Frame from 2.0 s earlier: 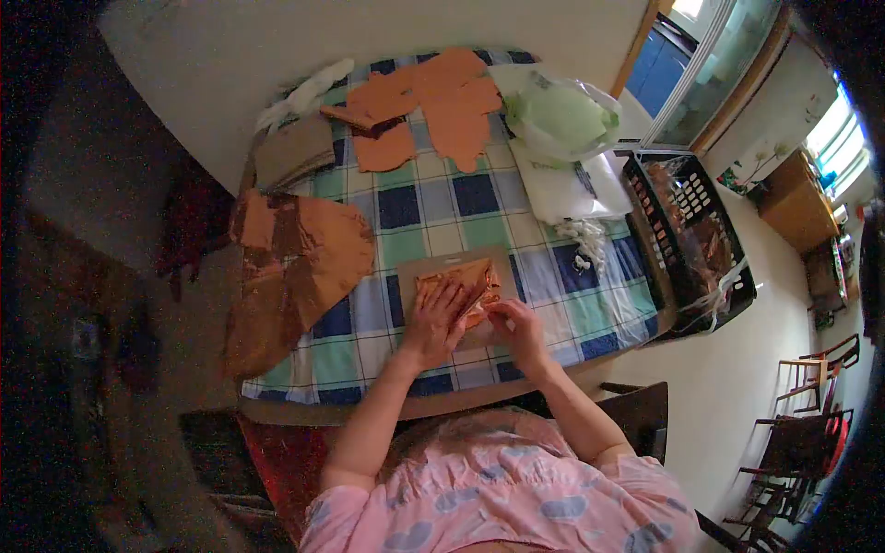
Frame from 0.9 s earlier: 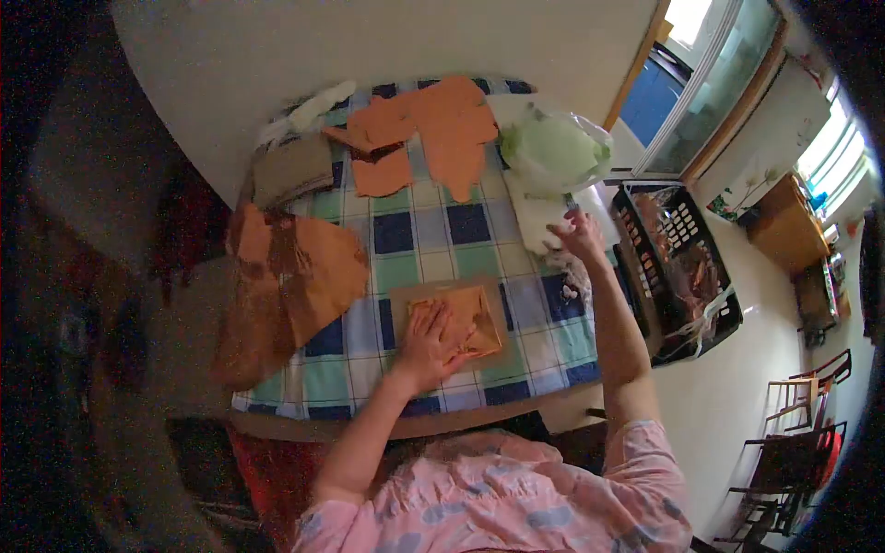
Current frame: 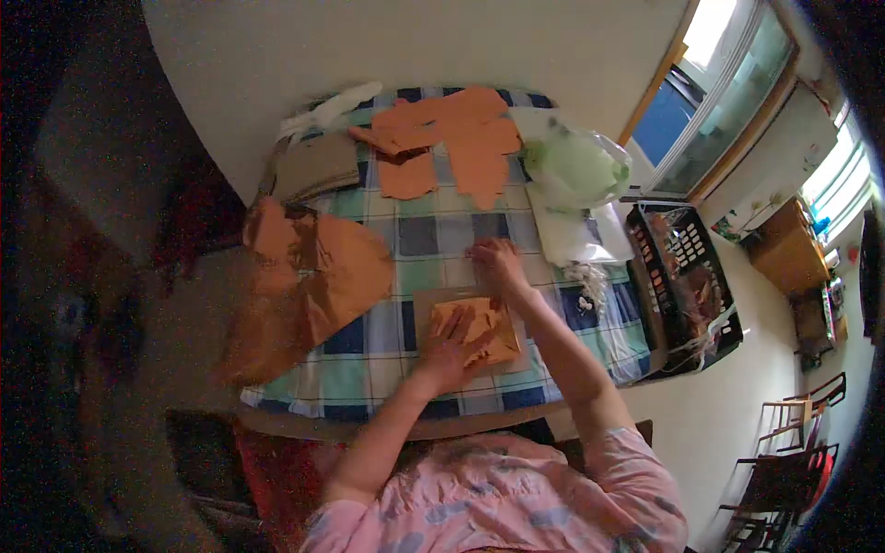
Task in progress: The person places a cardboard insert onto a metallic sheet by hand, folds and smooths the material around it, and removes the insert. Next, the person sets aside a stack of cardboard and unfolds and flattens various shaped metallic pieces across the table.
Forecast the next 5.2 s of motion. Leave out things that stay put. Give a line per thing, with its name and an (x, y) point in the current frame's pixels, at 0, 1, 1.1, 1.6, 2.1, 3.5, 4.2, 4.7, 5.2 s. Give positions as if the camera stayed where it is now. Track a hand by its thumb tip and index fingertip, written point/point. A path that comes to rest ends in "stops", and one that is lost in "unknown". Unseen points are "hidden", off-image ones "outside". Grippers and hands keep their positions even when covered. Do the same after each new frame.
folded copper foil piece: (472, 332) (476, 329) (475, 327) (472, 329) (558, 343) (494, 342) (487, 334) (479, 339) (478, 338)
cardboard insert: (469, 333) (469, 333) (469, 333) (471, 330) (555, 342) (489, 351) (482, 338) (473, 343) (472, 344)
clear plastic sleeve with printed text: (456, 259) (456, 262) (456, 262) (456, 262) (454, 261) (460, 269) (468, 273) stops
left hand: (484, 361)/(493, 334) (485, 359)/(490, 331) (486, 358)/(490, 329) (486, 358)/(487, 324) (466, 315)/(467, 304) (471, 312)/(468, 305) (470, 317)/(472, 307) (421, 349)/(422, 337) (436, 364)/(439, 347)
right hand: (482, 260)/(474, 251) (513, 320)/(521, 316) (514, 318)/(522, 316) (508, 323)/(507, 324) (592, 346)/(590, 343) (525, 338)/(532, 314) (509, 378)/(495, 351) (498, 374)/(481, 352) (483, 369)/(467, 353)

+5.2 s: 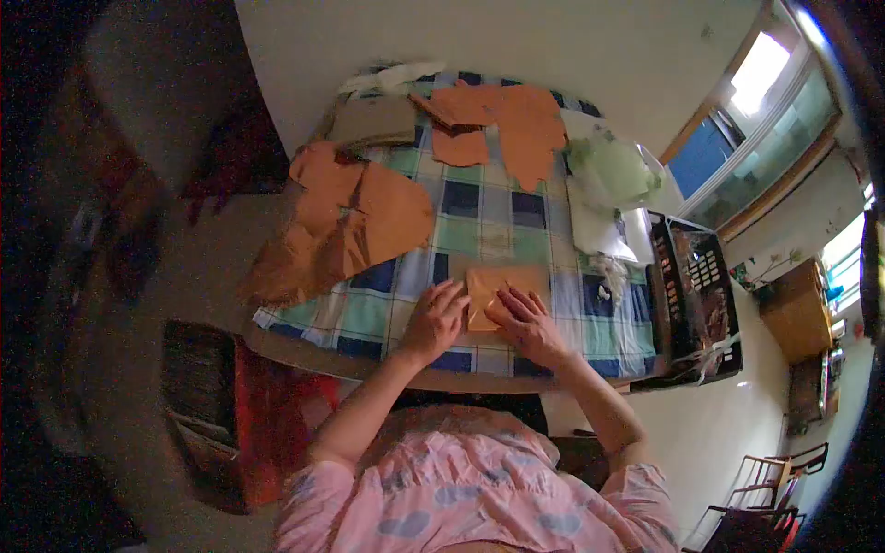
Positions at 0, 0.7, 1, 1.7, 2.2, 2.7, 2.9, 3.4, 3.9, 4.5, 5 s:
folded copper foil piece: (505, 299) (503, 300) (504, 299) (504, 296) (503, 299) (503, 296) (508, 285) (498, 269) stops
cardboard insert: (498, 303) (497, 304) (498, 303) (498, 300) (500, 303) (499, 299) (503, 286) (494, 269) stops
clear plastic sleeve with printed text: (499, 242) (497, 244) (499, 246) (498, 244) (502, 246) (503, 242) (507, 245) (493, 236) (490, 238) (491, 258) (492, 270)
left hand: (459, 317)/(466, 300) (472, 337)/(470, 310) (467, 339)/(471, 311) (465, 337)/(471, 307) (460, 339)/(469, 308) (464, 329)/(473, 304) (460, 296)/(460, 266) (496, 269)/(499, 262) (506, 279)/(509, 274) (509, 301)/(516, 299) (516, 326)/(521, 334)
right hand: (503, 330)/(492, 310) (505, 347)/(492, 315) (497, 314)/(485, 293) (474, 298)/(470, 275) (505, 339)/(497, 316) (504, 343)/(499, 314) (515, 319)/(507, 297) (517, 302)/(507, 282) (498, 311)/(494, 283) (506, 310)/(508, 297) (507, 305)/(509, 296)

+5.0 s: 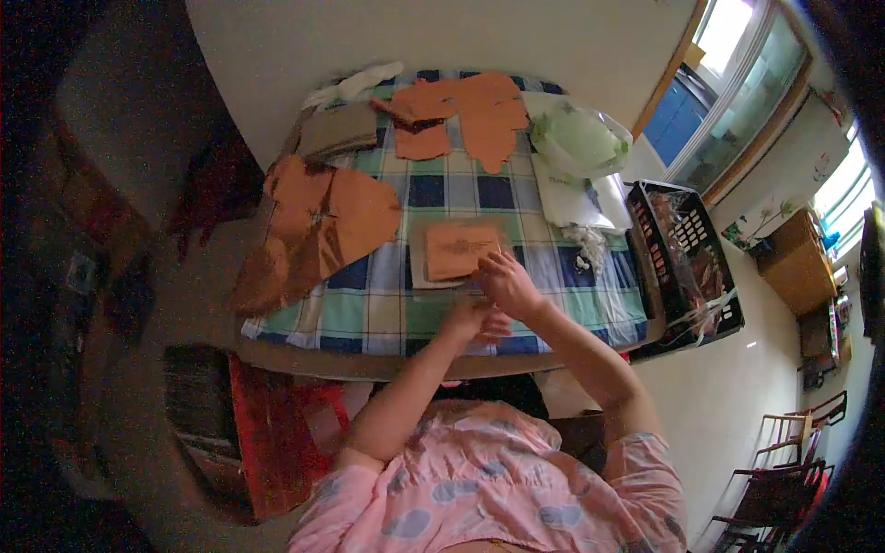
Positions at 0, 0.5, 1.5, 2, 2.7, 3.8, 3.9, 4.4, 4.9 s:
left hand: (494, 306)/(501, 314) (466, 337)/(471, 325) (475, 315)/(479, 290) (474, 313)/(478, 293) (518, 304)/(516, 301) (524, 307)/(521, 302) stops
right hand: (481, 286)/(481, 277) (629, 278)/(631, 277) (530, 297)/(531, 290) (528, 296)/(533, 293) (523, 295)/(524, 299) stops

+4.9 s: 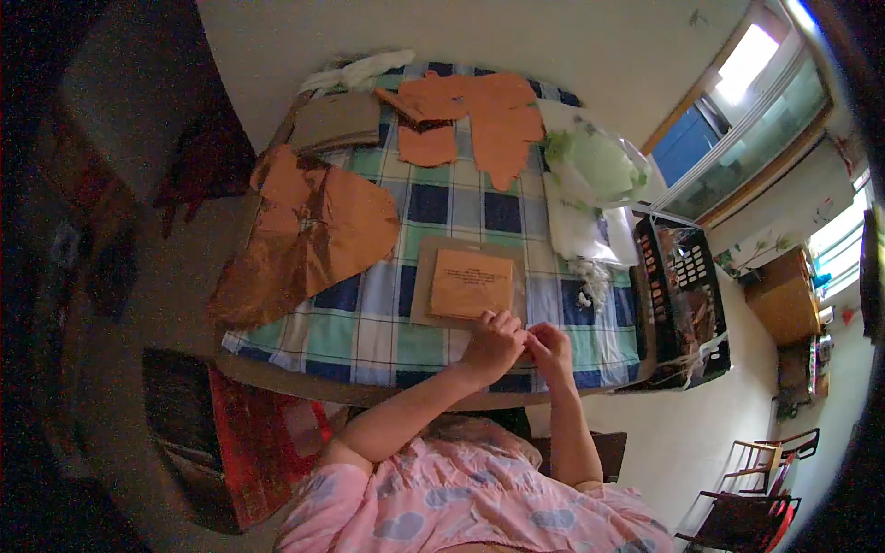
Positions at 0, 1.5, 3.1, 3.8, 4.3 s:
folded copper foil piece: (472, 285) (474, 285) (481, 283) (483, 283) (485, 304)
cardboard insert: (469, 285) (471, 285) (476, 282) (479, 283) (482, 303)
clear plastic sleeve with printed text: (469, 283) (471, 284) (477, 280) (479, 282) (482, 302)
left hand: (520, 349)/(518, 339) (519, 350)/(520, 339) (200, 244)/(195, 233) (200, 225)/(194, 222) (438, 372)/(444, 343)

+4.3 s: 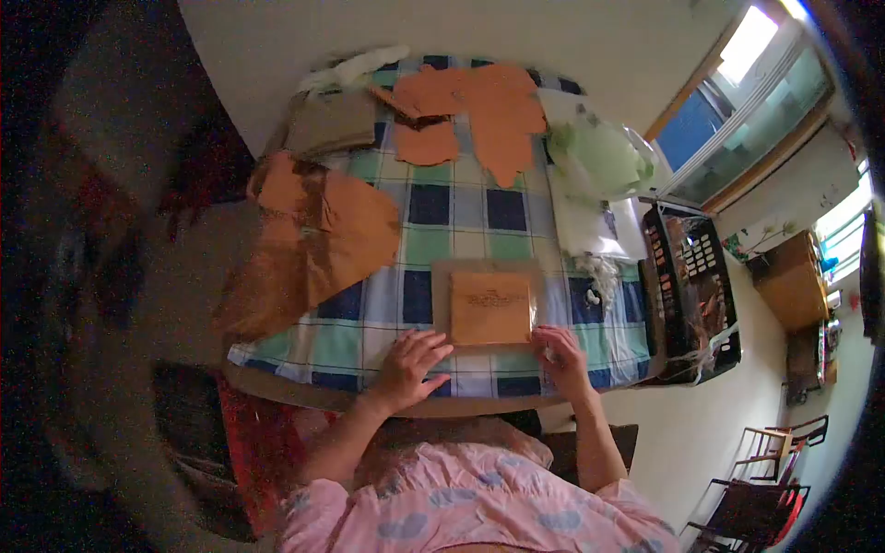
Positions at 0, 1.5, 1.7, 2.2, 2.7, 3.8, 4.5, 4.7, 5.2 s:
folded copper foil piece: (491, 308) (493, 306) (490, 307) (481, 311) (476, 302) (194, 454) hidden hidden hidden
cardboard insert: (488, 307) (489, 306) (486, 306) (479, 306) (476, 304) (195, 455) hidden hidden hidden
clear plastic sleeve with printed text: (488, 306) (489, 303) (486, 303) (479, 303) (478, 302) (193, 453) (184, 461) (184, 453) (182, 450)
left hand: (445, 378)/(450, 349) (436, 340)/(437, 332) (436, 336)/(433, 321) (419, 300)/(404, 280) (456, 336)/(458, 297) (179, 468)/(174, 456) (224, 474)/(184, 452) (229, 477)/(191, 456) (209, 465)/(173, 456)
right hand: (542, 350)/(537, 341) (552, 320)/(556, 314) (545, 315)/(547, 312) (542, 323)/(544, 320) (518, 326)/(520, 321) stops

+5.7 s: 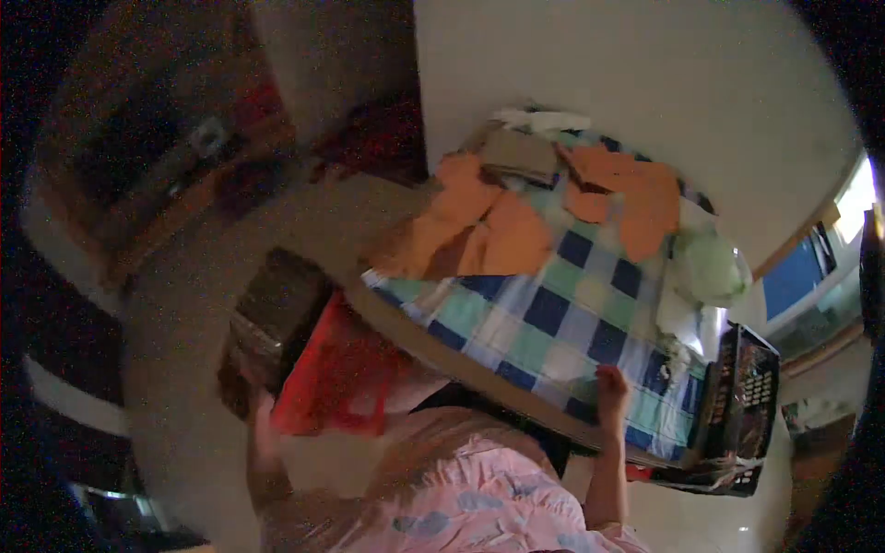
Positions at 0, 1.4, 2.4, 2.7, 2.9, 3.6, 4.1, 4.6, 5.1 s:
large shaped copper foil sheet: (474, 228) (475, 223) (468, 221) (472, 224) (472, 228) (470, 230) (437, 223) (344, 183) (521, 198)
right hand: (603, 374)/(600, 373) (549, 277)/(548, 261) (544, 286)/(541, 269) (550, 286)/(547, 266) (552, 289)/(550, 268) (537, 273)/(536, 257) (535, 271)/(537, 263) (534, 272)/(536, 261) (580, 265)/(577, 256)

